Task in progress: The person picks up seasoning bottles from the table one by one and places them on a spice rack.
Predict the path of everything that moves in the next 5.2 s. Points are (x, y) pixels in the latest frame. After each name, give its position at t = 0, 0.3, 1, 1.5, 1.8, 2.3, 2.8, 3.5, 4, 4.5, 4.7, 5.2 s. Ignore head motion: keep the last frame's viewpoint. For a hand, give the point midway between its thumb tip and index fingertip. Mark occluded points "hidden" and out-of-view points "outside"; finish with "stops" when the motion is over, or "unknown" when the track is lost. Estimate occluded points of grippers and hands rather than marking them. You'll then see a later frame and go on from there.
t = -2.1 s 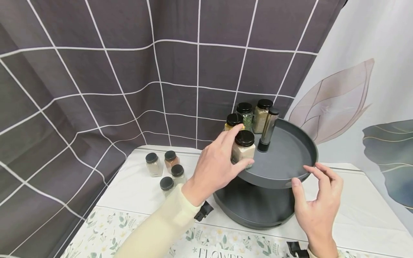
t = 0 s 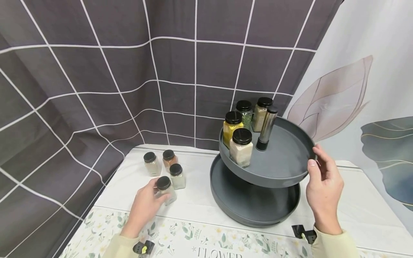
black-lidded jar of grayish powder: (166, 190) (166, 187) (172, 173) (183, 159) (190, 151) (207, 139) (225, 133) (241, 139) (246, 145) (245, 146) (242, 147) (240, 142)
left hand: (166, 187) (165, 184) (170, 169) (179, 152) (187, 145) (204, 132) (224, 125) (246, 130) (252, 138) (252, 140) (249, 140) (209, 141)
right hand: (318, 154) (317, 157) (313, 162) (311, 165) (309, 167) (305, 172) (300, 175) (298, 176) (297, 175) (297, 175) (300, 173) (315, 162)

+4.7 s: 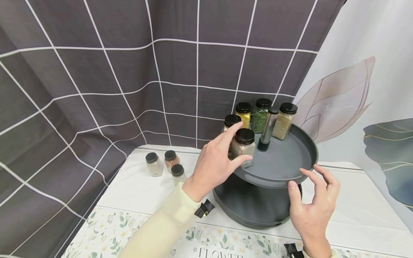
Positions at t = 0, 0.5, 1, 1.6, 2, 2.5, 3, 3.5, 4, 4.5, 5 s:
black-lidded jar of beige powder: (154, 164) (154, 164) (154, 164) (155, 164) (154, 164) (152, 167) (145, 165) (147, 154) (159, 145) (182, 140) (213, 137)
left hand: (250, 141) (210, 141) (160, 146) (158, 159) (156, 160) (153, 162) (145, 159) (145, 146) (158, 137) (184, 132) (217, 129)
right hand: (301, 174) (317, 164) (320, 160) (320, 161) (319, 163) (316, 165) (315, 167) (312, 168) (309, 171) (307, 174) (303, 176)

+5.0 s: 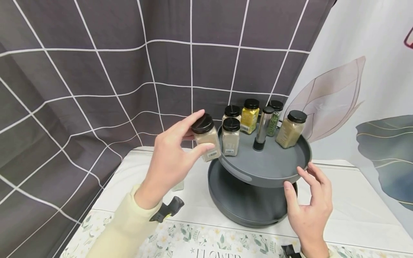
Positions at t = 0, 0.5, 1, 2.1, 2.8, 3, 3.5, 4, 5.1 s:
black-lidded jar of beige powder: (207, 138) (231, 136) (243, 143) (244, 149) (243, 145) stops
left hand: (212, 129) (238, 129) (252, 136) (253, 141) (186, 133) (172, 139) (164, 155) (169, 159) (169, 160)
right hand: (298, 174) (297, 176) (294, 178) (295, 176) (314, 161) (314, 159) (312, 159) (311, 162) (307, 165)

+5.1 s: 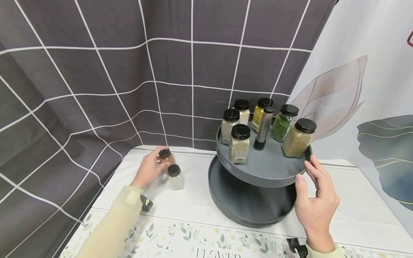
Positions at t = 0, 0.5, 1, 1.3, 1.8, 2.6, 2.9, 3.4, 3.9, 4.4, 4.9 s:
black-lidded jar of orange spice: (166, 159) (165, 147) (176, 138) (185, 134) (213, 130) (245, 142) (247, 145) (246, 148) (245, 147) stops
left hand: (170, 156) (168, 140) (177, 131) (187, 126) (221, 121) (257, 133) (260, 138) (258, 140) (255, 139) (192, 143) (176, 166)
right hand: (307, 167) (305, 169) (303, 170) (302, 171) (299, 175) (287, 182) (285, 182) (284, 183) (294, 176) (301, 171) (301, 171)

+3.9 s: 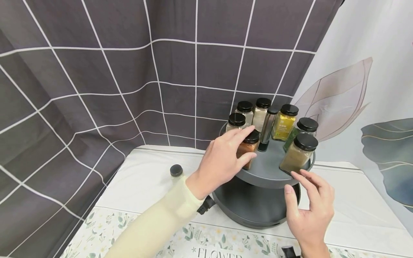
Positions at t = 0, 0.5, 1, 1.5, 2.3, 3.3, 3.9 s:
black-lidded jar of white powder: (177, 173) (177, 173) (177, 173) (178, 176) (174, 161) (212, 137) (248, 136)
left hand: (258, 141) (195, 144) (178, 166) (182, 177) (175, 161) (206, 134) (254, 130)
right hand: (297, 179) (304, 173) (304, 174) (304, 174) (301, 176) (298, 179) (294, 181)

